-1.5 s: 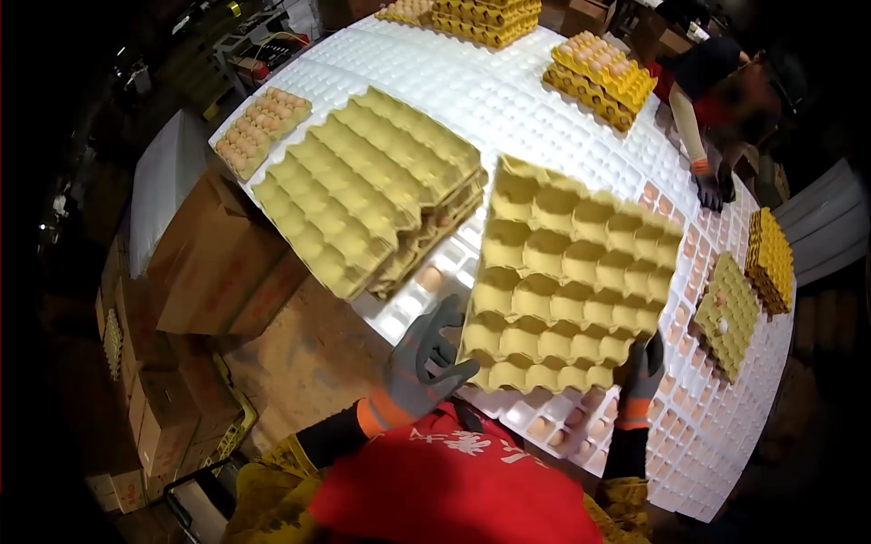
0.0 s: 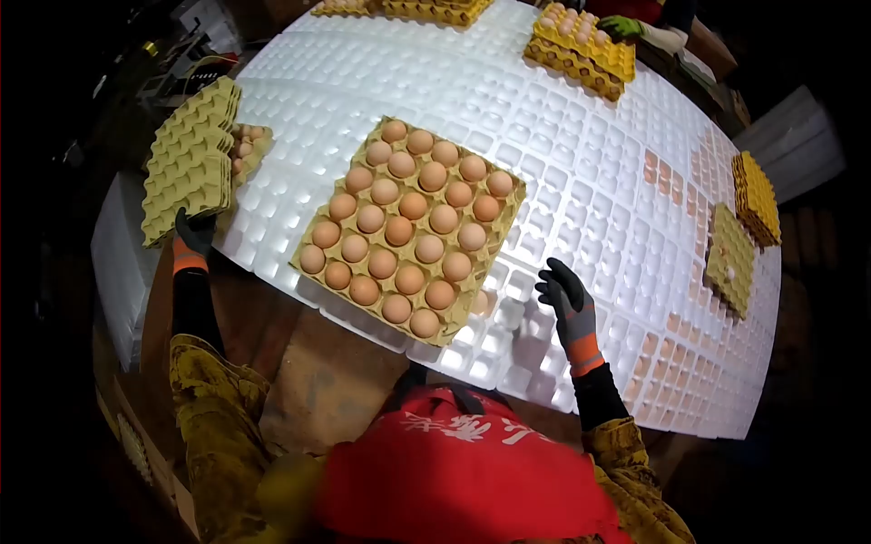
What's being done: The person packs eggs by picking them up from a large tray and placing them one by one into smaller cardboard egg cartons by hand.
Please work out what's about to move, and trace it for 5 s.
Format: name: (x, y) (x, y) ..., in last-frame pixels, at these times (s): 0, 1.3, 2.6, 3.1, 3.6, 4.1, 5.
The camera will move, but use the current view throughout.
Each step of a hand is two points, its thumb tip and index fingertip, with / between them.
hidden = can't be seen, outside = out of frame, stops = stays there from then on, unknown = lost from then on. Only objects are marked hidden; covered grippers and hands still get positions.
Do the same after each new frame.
olive cardboard egg tray: (188, 156) (199, 175) stops
handful of brown eggs: hidden (381, 256) (694, 310) hidden hidden hidden hidden
handful of brown eggs: hidden (514, 302) (718, 325) hidden hidden hidden hidden
left hand: (182, 207)/(194, 201) (386, 247)/(407, 224) (695, 319)/(696, 304) (680, 296)/(688, 287) (533, 263)/(563, 229) (470, 242)/(475, 222) (411, 177)/(423, 150)
right hand: (551, 284)/(550, 263) (512, 306)/(520, 264) (713, 321)/(721, 312) (719, 323)/(724, 313) (646, 300)/(648, 279) (483, 220)/(485, 194) (514, 176)/(508, 141)

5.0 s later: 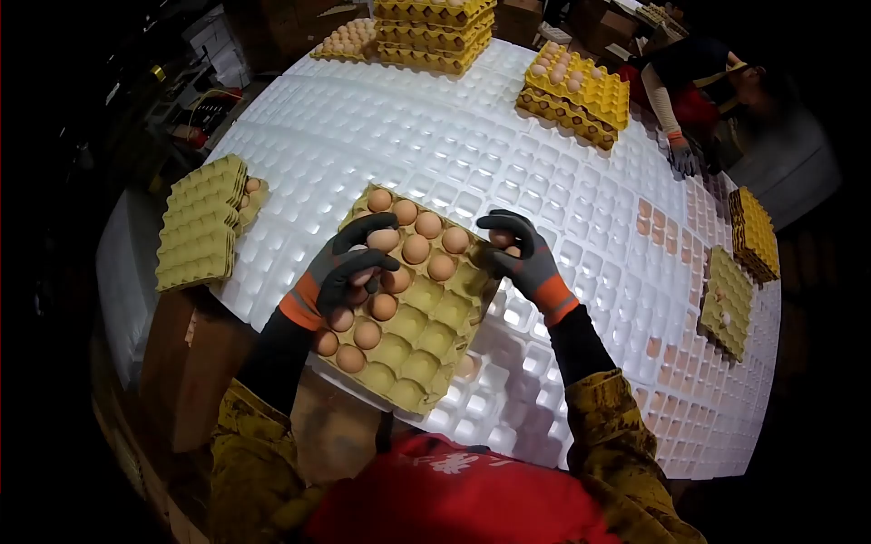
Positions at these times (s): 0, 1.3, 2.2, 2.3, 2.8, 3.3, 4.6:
handful of brown eggs: (372, 256) (655, 288) hidden hidden hidden hidden hidden
handful of brown eggs: (504, 242) (686, 299) (692, 266) hidden hidden hidden hidden
left hand: (388, 263)/(401, 233) (658, 300)/(654, 281) (630, 211)/(625, 199) (618, 208)/(619, 200) (626, 244)/(627, 229) (378, 323)/(379, 287) (316, 310)/(331, 273)
right hand: (493, 254)/(488, 218) (681, 307)/(692, 293) (699, 251)/(699, 241) (693, 254)/(697, 244) (637, 241)/(640, 227) (618, 231)/(617, 225) (436, 266)/(415, 232)

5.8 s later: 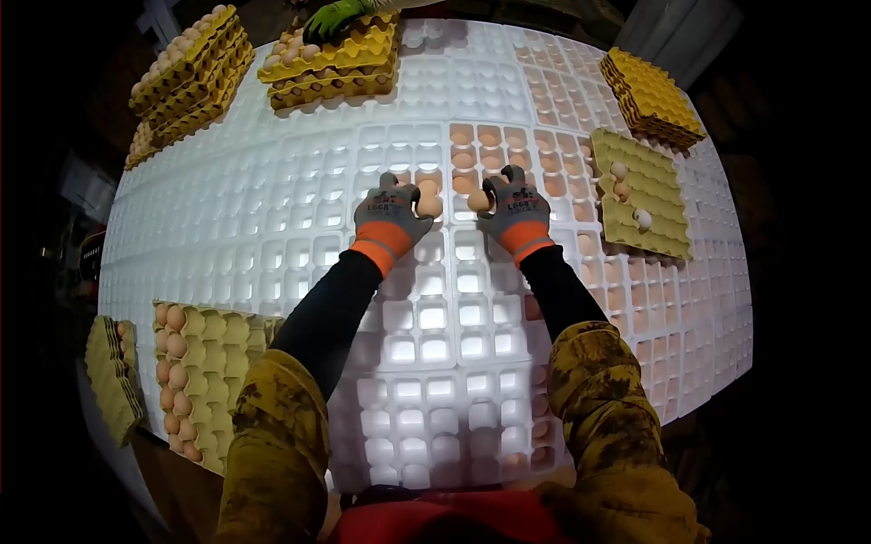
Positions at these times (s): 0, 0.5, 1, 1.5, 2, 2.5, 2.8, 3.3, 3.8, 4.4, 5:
handful of brown eggs: hidden hidden hidden hidden (131, 365) (137, 353) (159, 340) (122, 376) (163, 369) (342, 321) (504, 241)
handful of brown eggs: hidden hidden hidden hidden hidden hidden (168, 327) (165, 320) (340, 266) (574, 217) (558, 233)
left hand: (428, 222)/(411, 202) (369, 190)/(365, 180) (367, 266)/(361, 231) (188, 383)/(172, 364) (123, 368)/(127, 360) (123, 330)/(132, 320) (166, 344)/(154, 329) (111, 366)/(115, 344) (171, 372)/(158, 371) (348, 340)/(340, 306) (506, 254)/(498, 230)
right hand: (483, 215)/(491, 188) (533, 187)/(534, 168) (533, 199)/(526, 175) (166, 337)/(145, 341) (177, 329)/(159, 314) (174, 360)/(161, 347) (173, 345)/(170, 324) (162, 326)/(162, 307) (161, 320)/(159, 310) (562, 223)/(579, 211) (544, 234)/(550, 208)

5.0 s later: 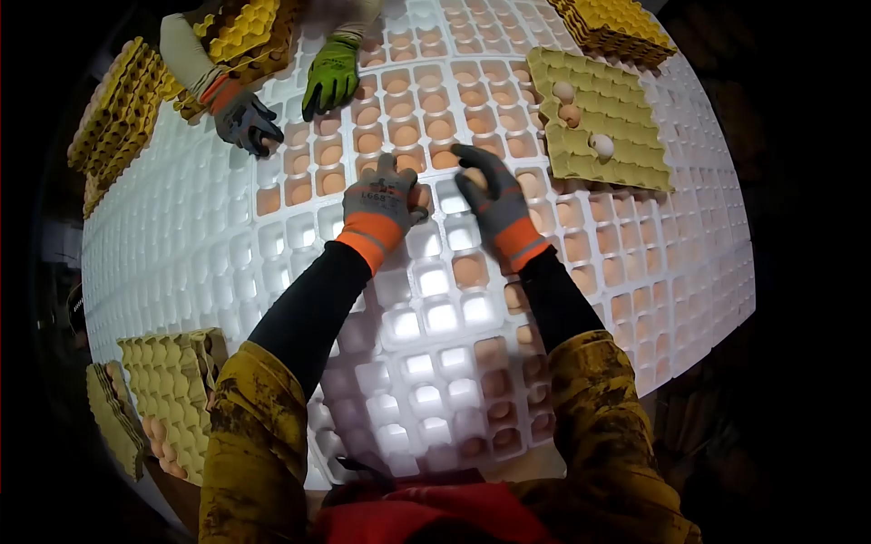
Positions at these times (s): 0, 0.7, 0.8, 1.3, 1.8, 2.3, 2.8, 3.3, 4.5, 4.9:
handful of brown eggs: hidden hidden hidden (140, 494) (153, 486) (143, 485) (128, 492) (132, 449) (269, 284) hidden
handful of brown eggs: hidden hidden hidden (130, 466) (134, 466) (137, 480) (178, 465) (270, 425) hidden hidden
left hand: (419, 213)/(406, 188) (495, 221)/(496, 181) (415, 203)/(413, 165) (190, 423)/(159, 397) (181, 470)/(166, 465) (164, 465)/(152, 458) (131, 478)/(127, 455) (142, 452)/(127, 436) (304, 257)/(285, 227) (306, 275)/(292, 231)
right hand: (454, 183)/(460, 148) (549, 204)/(549, 184) (550, 204)/(549, 186) (477, 211)/(480, 180) (147, 444)/(139, 421) (160, 466)/(149, 451) (145, 430)/(144, 426) (295, 413)/(309, 370) (382, 252)/(378, 222) (382, 255)/(369, 227)

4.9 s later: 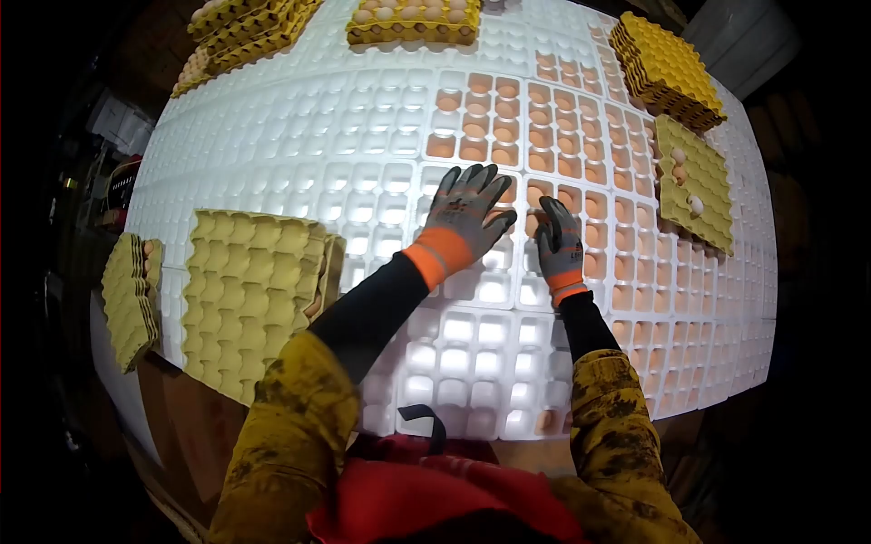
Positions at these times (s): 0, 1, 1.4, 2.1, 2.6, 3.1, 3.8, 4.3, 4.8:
olive cardboard egg tray: (249, 299) (85, 313) (125, 301) stops
handful of brown eggs: hidden hidden hidden (213, 381) (205, 359) (259, 319) (430, 241) hidden hidden
handful of brown eggs: hidden hidden hidden (317, 410) (320, 373) (318, 350) (539, 256) hidden hidden
left hand: (500, 216)/(499, 176) (101, 364)/(99, 371) (129, 342)/(125, 352) (205, 374)/(215, 359) (204, 363)/(216, 343) (262, 337)/(256, 306) (439, 257)/(439, 235) (408, 270)/(411, 234) (262, 308)/(261, 286)
right hand: (542, 228)/(543, 202) (154, 325)/(145, 287) (310, 346)/(313, 312) (315, 411)/(315, 380) (306, 381)/(318, 340) (307, 366)/(320, 332) (528, 259)/(531, 238) (557, 252)/(562, 227) (292, 311)/(291, 277)

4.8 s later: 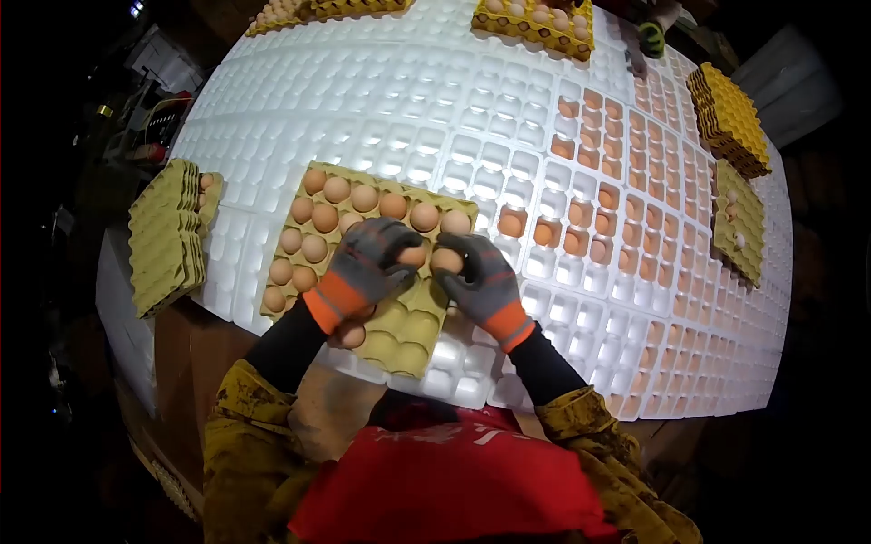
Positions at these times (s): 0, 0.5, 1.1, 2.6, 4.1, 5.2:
handful of brown eggs: (411, 256) (375, 237) (392, 202) hidden hidden hidden
handful of brown eggs: (446, 261) (485, 225) (515, 265) hidden hidden hidden
handful of brown eggs: hidden hidden hidden (355, 337) (329, 291) hidden
handful of brown eggs: hidden hidden hidden (362, 254) (391, 240) hidden
left hand: (408, 261)/(416, 239) (371, 247)/(383, 226) (381, 218)/(393, 188) (351, 348)/(360, 319) (320, 303)/(331, 276) (553, 305)/(555, 281)
right hand: (444, 270)/(448, 236) (489, 222)/(486, 188) (500, 279)/(523, 243) (641, 283)/(647, 264) (382, 262)/(398, 222) (659, 296)/(664, 279)

